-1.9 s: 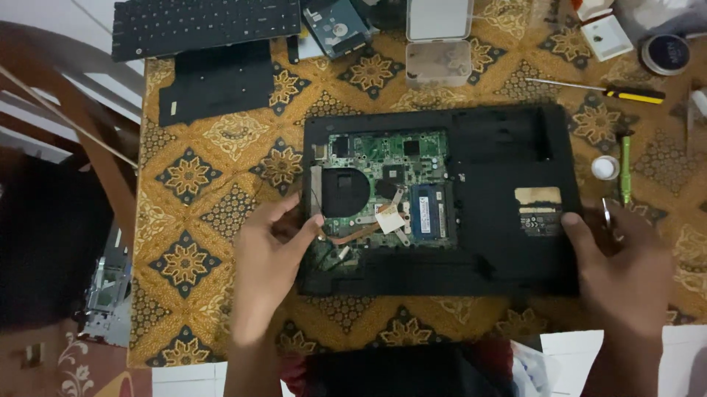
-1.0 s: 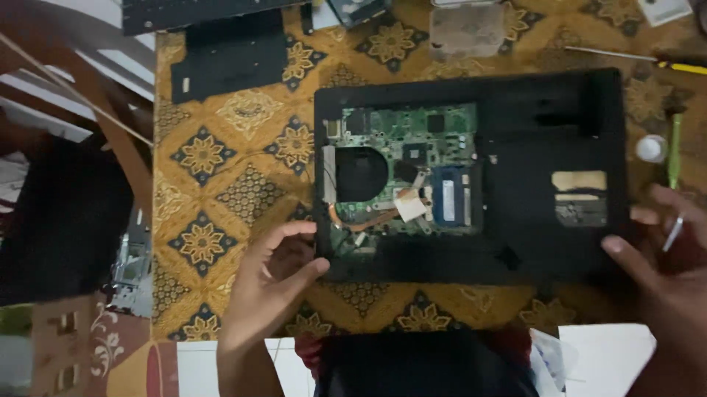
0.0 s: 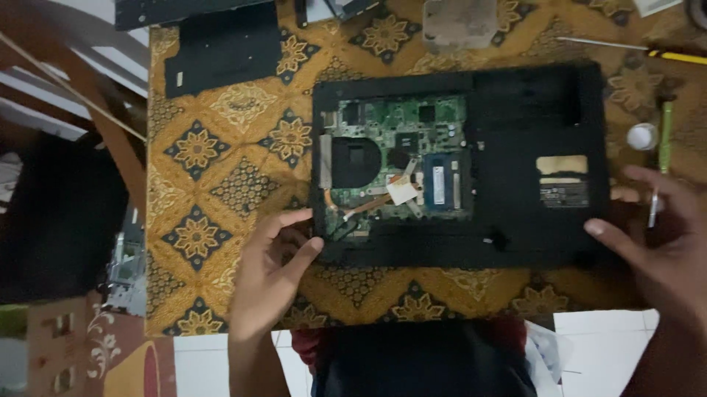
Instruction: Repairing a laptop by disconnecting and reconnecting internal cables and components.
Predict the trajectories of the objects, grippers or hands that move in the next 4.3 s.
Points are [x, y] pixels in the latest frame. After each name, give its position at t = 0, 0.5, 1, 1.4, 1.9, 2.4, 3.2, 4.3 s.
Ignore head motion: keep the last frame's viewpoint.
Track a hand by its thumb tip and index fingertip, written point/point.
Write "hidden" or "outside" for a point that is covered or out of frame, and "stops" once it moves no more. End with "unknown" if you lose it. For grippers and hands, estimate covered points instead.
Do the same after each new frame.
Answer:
black laptop with exposed motherboard: [461, 169] [459, 174] [461, 162] [469, 163] [456, 154] [454, 153] [453, 152] [446, 154]
thin metal pry tool: [653, 210] [675, 259] [648, 249] [651, 277] [631, 230] [624, 197] [627, 159] [638, 212]
left hand: [319, 238]/[315, 212] [500, 294]/[492, 293] [529, 281]/[534, 267] [578, 238]/[612, 210] [547, 244]/[586, 229] [561, 276]/[588, 219] [574, 119]/[601, 113] [591, 168]/[601, 142]
right hand: [595, 220]/[630, 164] [634, 258]/[645, 246] [611, 255]/[618, 269] [619, 275]/[611, 251] [612, 230]/[594, 232] [599, 204]/[594, 214] [595, 172]/[584, 177] [597, 224]/[588, 233]

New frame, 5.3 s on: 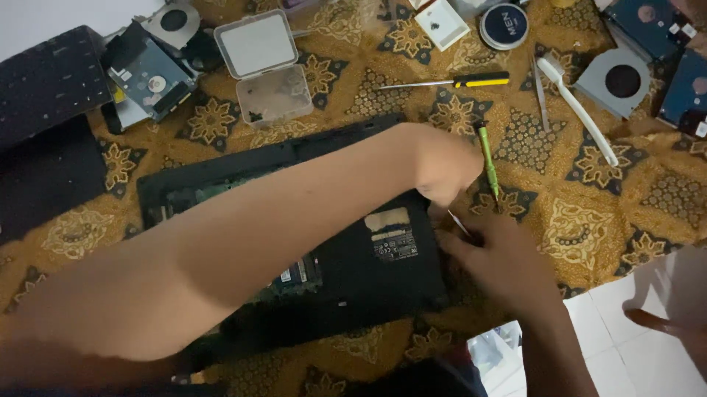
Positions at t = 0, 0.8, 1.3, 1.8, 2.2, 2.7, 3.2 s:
black laptop with exposed motherboard: [292, 243] [293, 241] [295, 236] [296, 244] [300, 244] [299, 245] [298, 259]
thin metal pry tool: [460, 224] [480, 249] [475, 236] [490, 209] [448, 165] [417, 128] [422, 140]
left hand: [445, 194]/[428, 191] [439, 193]/[442, 191] [441, 215]/[437, 189] [425, 102]/[404, 105] [368, 139]/[381, 116] [377, 136]/[347, 124] [403, 161]/[344, 138]
right hand: [432, 230]/[447, 254] [454, 268]/[453, 271] [452, 275]/[452, 266] [455, 229]/[455, 217] [419, 192]/[422, 168] [387, 130]/[403, 138] [391, 154]/[416, 139]

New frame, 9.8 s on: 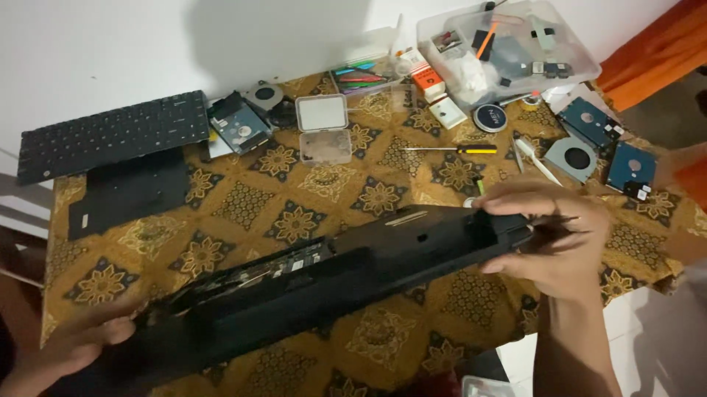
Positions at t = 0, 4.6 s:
left hand: [100, 360]/[126, 316] outside/[203, 382]
right hand: [478, 269]/[494, 211] [466, 275]/[465, 233]

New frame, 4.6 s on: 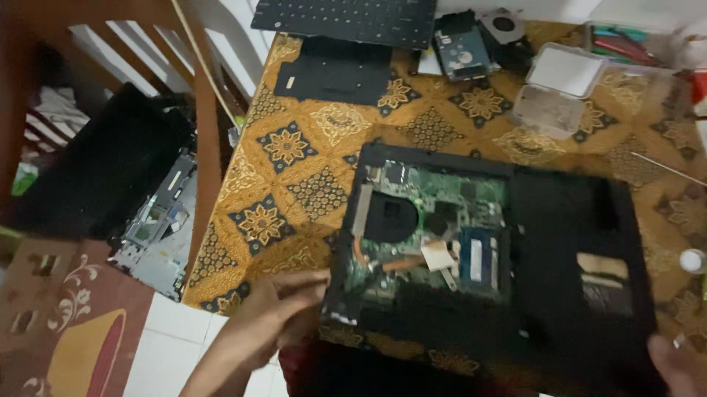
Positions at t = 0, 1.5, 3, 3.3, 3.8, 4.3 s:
black laptop with exposed motherboard: [492, 262] [468, 230] [501, 228] [517, 230] [518, 238] [500, 239]
thin metal pry tool: hidden hidden [652, 308] [647, 328] [640, 363] [643, 296]
left hand: [327, 292]/[343, 276] [360, 283]/[341, 241] [550, 201]/[580, 185] [567, 177]/[584, 180] [587, 206]/[637, 175] [570, 233]/[609, 214]
right hand: [651, 333]/[671, 288] [616, 290]/[635, 281] [633, 307]/[625, 283] [615, 374]/[628, 335] [611, 352]/[636, 303] [653, 315]/[655, 255]

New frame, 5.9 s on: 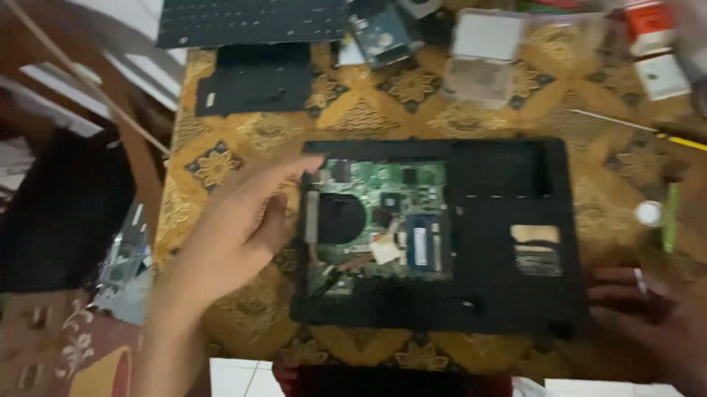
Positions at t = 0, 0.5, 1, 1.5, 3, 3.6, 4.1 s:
black cable with white connector: hidden [309, 276] [312, 279] [316, 287] [326, 280] stops
left hand: [284, 210]/[327, 160] [321, 288]/[307, 280] [325, 281]/[320, 272] [315, 286]/[317, 284] [331, 296]/[327, 289] [336, 296]/[340, 292] [338, 301]/[346, 294]

